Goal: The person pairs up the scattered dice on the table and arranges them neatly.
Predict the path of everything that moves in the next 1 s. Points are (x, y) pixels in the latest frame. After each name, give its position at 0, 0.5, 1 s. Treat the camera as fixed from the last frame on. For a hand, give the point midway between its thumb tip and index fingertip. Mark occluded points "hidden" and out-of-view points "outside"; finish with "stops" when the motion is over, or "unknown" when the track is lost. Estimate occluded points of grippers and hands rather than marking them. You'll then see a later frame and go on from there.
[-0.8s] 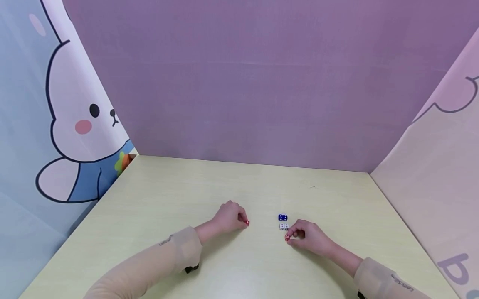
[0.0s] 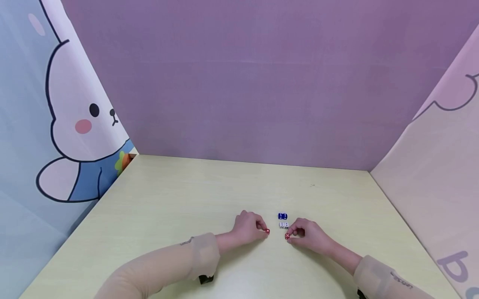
small red die: (267, 231) (278, 234) (284, 235)
left hand: (266, 234) (276, 238) (281, 238)

